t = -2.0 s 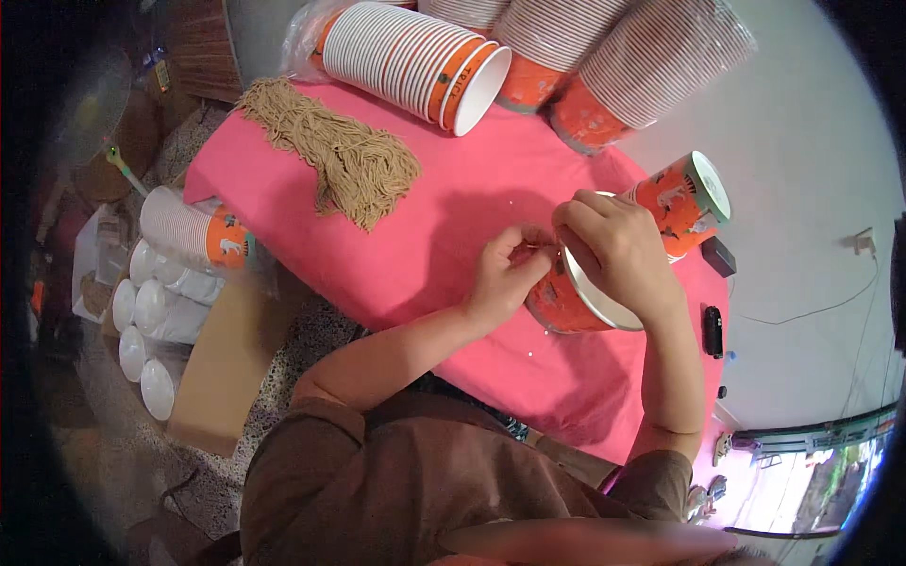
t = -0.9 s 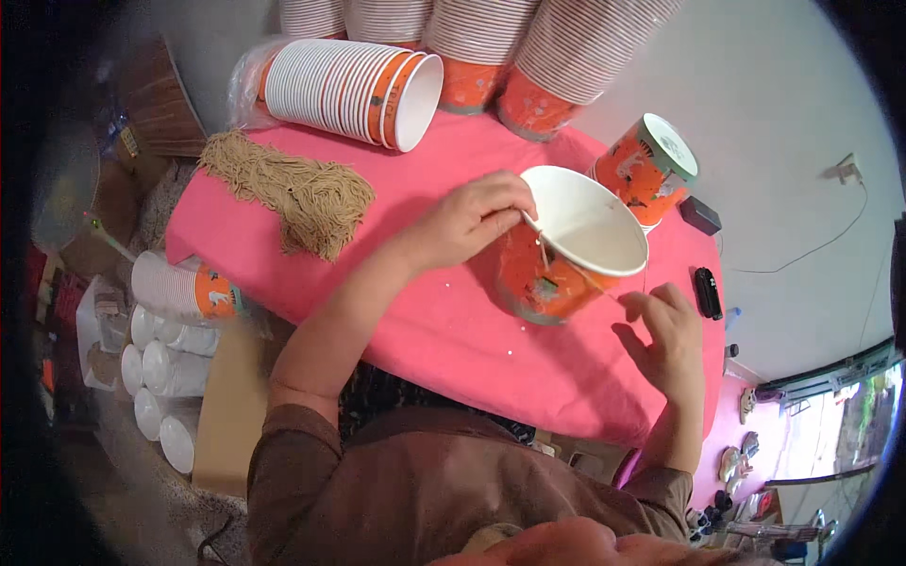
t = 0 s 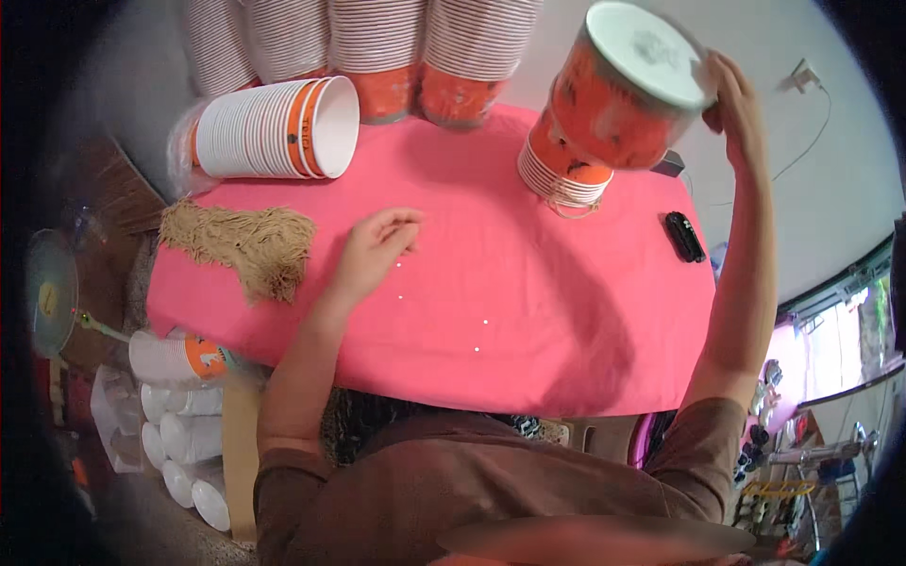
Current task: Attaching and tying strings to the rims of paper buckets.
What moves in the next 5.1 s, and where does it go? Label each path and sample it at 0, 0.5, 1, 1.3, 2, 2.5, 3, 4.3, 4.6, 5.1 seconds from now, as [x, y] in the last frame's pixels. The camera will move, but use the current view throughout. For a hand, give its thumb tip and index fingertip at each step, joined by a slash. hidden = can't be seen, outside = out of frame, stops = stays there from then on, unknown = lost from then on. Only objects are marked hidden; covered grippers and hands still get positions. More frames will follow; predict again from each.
orange paper bucket: [627, 88] [600, 99] [598, 106] [594, 118] [589, 124] stops
orange paper bucket: [331, 127] [331, 127] [331, 127] [331, 127] [331, 127] [331, 127] [331, 127] [448, 175] [455, 198] [457, 208]
left hand: [416, 229]/[423, 215] [417, 240]/[424, 234] [423, 247]/[429, 241] [421, 246]/[429, 242] [426, 248]/[432, 243] [427, 252]/[433, 247] [409, 230]/[412, 216] [272, 192]/[277, 185] [311, 238]/[309, 231] [292, 240]/[288, 238]
right hand: [718, 57]/[699, 53] [663, 67]/[659, 91] [656, 73]/[653, 94] [654, 90]/[648, 109] [651, 106]/[643, 120] [639, 160]/[631, 184] [501, 150]/[504, 134] [478, 205]/[476, 186] [476, 251]/[468, 235] [478, 257]/[471, 241]

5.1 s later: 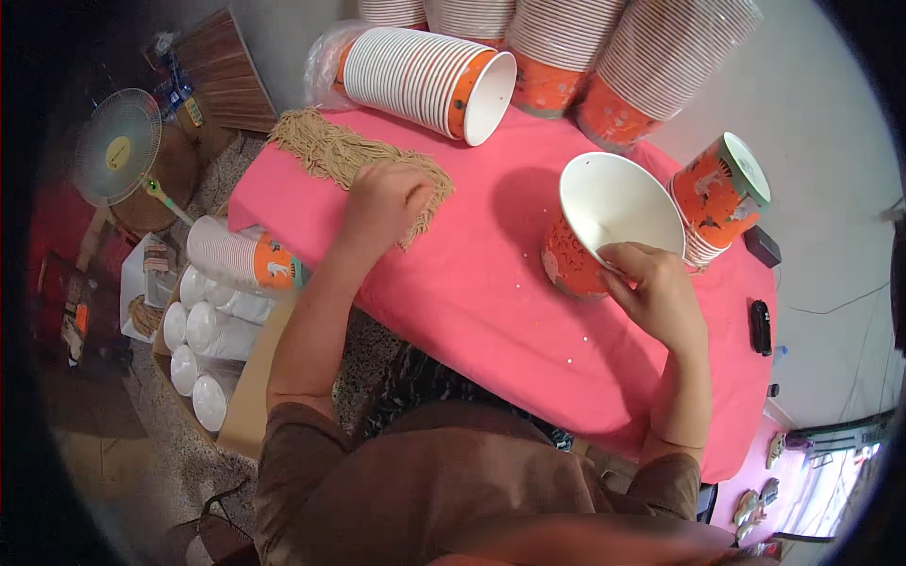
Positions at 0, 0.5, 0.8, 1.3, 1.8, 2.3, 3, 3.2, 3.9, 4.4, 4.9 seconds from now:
piece of twine: hidden [480, 214] [485, 213] [521, 269] [488, 267] [540, 291] [490, 239] [495, 239] [567, 220] [575, 226] [581, 246]
left hand: [427, 190]/[423, 186] [467, 212]/[463, 205] [474, 212]/[473, 212] [512, 259]/[511, 265] [499, 297]/[511, 277] [541, 304]/[537, 294] [578, 249]/[570, 246] [582, 249]/[572, 247] [540, 239]/[537, 212] [442, 244]/[441, 238] [455, 268]/[467, 260]
right hand: [610, 274]/[610, 258] [608, 281]/[609, 261] [646, 286]/[649, 275] [544, 280]/[546, 253] [526, 315]/[528, 303] [558, 310]/[569, 297] [615, 238]/[614, 232] [605, 243]/[595, 244] [646, 202]/[645, 206] [760, 235]/[758, 234] [775, 257]/[785, 246]

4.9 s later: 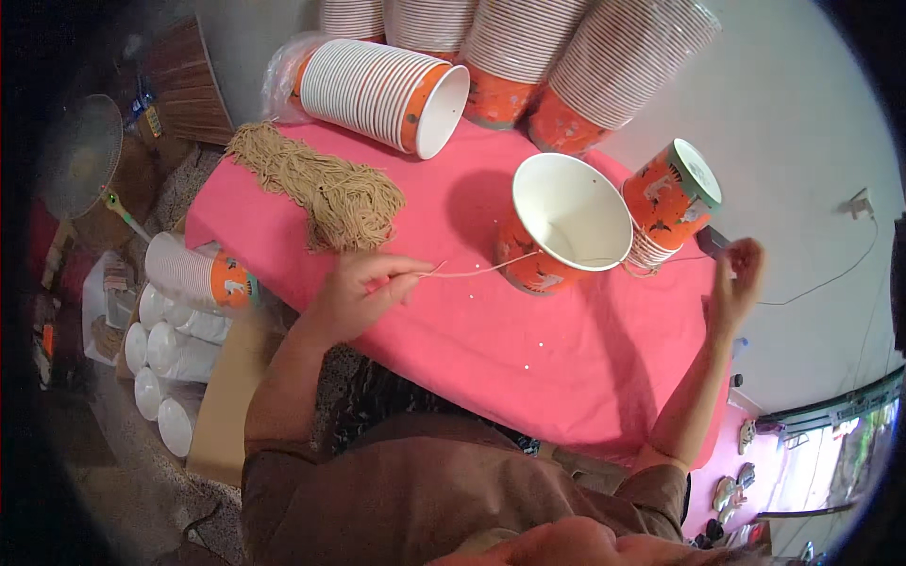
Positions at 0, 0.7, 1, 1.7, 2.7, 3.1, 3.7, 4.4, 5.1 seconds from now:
piece of twine: [531, 255] [533, 243] [526, 231] [525, 236] [538, 250] [531, 245] [527, 234] [538, 221] [545, 223]
left hand: [409, 282]/[420, 274] [475, 239]/[482, 231] [521, 232]/[525, 226] [518, 231]/[524, 253] [529, 241]/[536, 235] [524, 234]/[522, 233] [509, 222]/[512, 224] [515, 225]/[521, 224] [515, 236]/[520, 235]
right hand: [726, 253]/[736, 241] [585, 248]/[584, 245] [547, 237]/[544, 232] [540, 259]/[545, 238] [544, 235]/[550, 232] [541, 221]/[543, 240] [537, 238]/[548, 224] [560, 216]/[563, 215] [576, 207]/[575, 208]

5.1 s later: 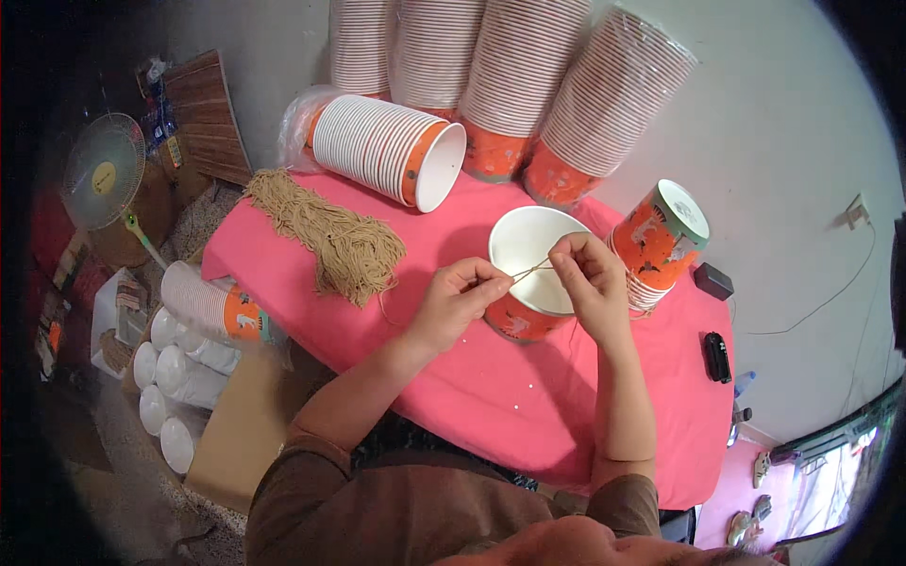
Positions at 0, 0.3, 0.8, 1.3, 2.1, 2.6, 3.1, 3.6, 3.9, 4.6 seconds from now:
piece of twine: [529, 270] [525, 279] [522, 277] [528, 292] [514, 284] [513, 287] [494, 292] [489, 318] [485, 328] [474, 331]
left hand: [503, 283]/[507, 282] [494, 281]/[498, 283] [481, 290]/[485, 276] [509, 296]/[510, 284] [497, 294]/[503, 283] [502, 298]/[502, 294] [468, 300]/[467, 293] [482, 307]/[479, 300] [484, 314]/[492, 315] [486, 300]/[491, 310]
right hand: [556, 254]/[556, 255] [558, 263]/[554, 256] [567, 269]/[566, 259] [548, 287]/[546, 276] [527, 282]/[523, 279] [528, 283]/[527, 279] [525, 304]/[525, 296] [515, 372]/[502, 356] [505, 404]/[499, 397] [454, 417]/[452, 405]

